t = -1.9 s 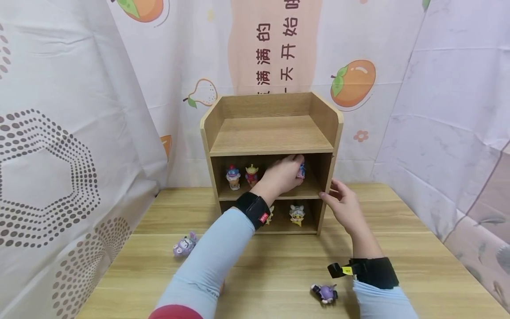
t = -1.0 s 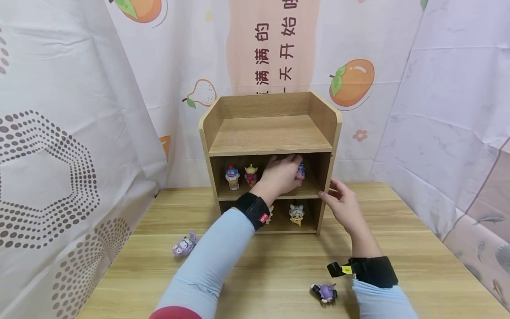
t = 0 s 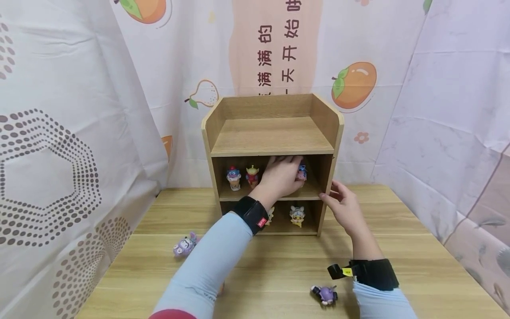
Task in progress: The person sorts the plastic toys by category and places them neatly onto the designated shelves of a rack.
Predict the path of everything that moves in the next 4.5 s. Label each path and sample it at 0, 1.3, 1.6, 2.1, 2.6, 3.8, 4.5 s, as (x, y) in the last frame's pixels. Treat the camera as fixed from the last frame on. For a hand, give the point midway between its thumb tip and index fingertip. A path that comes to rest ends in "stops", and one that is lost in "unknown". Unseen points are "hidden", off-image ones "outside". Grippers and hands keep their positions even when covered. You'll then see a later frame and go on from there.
left hand: (308, 169) (280, 192) (267, 194) (237, 196) (207, 197) (192, 232) (190, 244)

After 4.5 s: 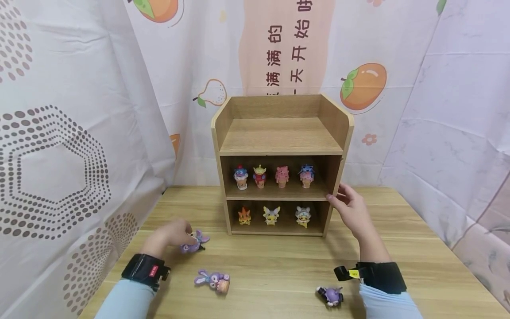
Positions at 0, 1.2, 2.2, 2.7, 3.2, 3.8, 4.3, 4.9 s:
purple Kuromi figurine with bunny ears: (193, 244) (192, 246) (197, 238) (206, 231) (216, 227) (226, 217) (231, 204) (239, 181)
left hand: (196, 241) (197, 246) (203, 240) (212, 235) (223, 232) (236, 218) (242, 204) (248, 180)

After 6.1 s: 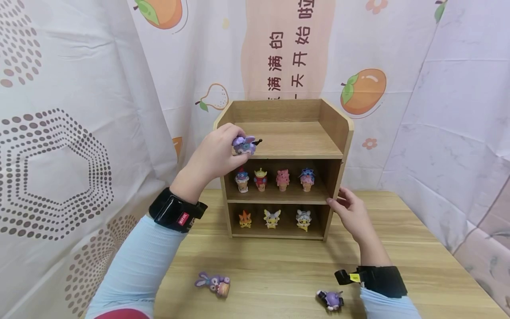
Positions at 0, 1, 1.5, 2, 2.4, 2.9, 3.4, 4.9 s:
purple Kuromi figurine with bunny ears: (245, 146) (246, 132) stops
left hand: (250, 147) (251, 131) (248, 126) (248, 128) (249, 127) (249, 125) (248, 125) (250, 217)

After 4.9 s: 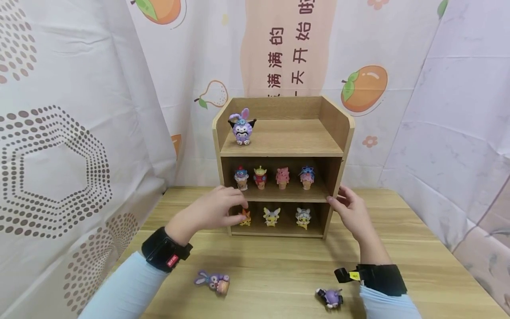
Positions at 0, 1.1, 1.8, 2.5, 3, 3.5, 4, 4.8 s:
purple rabbit figurine with cake: (215, 283) (215, 283) (215, 283) (216, 281) (216, 281) (217, 279) (223, 267) (230, 242)
left hand: (250, 215) (226, 266) (218, 278) (217, 285) (218, 287) (216, 284) (222, 269) (235, 244)

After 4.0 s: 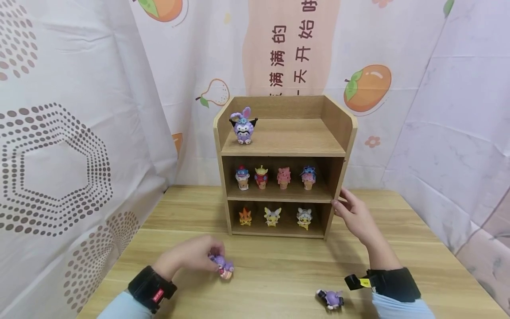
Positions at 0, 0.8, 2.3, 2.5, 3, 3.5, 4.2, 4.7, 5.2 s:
purple rabbit figurine with cake: (223, 267) (230, 242) (252, 187) (253, 181) (260, 161) (269, 144) (276, 128) (279, 129) (281, 128)
left hand: (222, 269) (236, 244) (256, 188) (257, 181) (263, 160) (273, 141) (281, 124) (283, 125) (285, 125)

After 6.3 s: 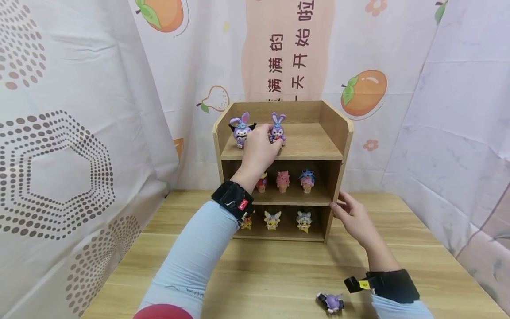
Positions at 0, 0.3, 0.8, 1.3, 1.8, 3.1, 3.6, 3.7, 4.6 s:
left hand: (283, 132) (283, 132) (280, 134) (287, 160) (301, 211) (330, 293) (336, 305) (337, 306) (331, 309)

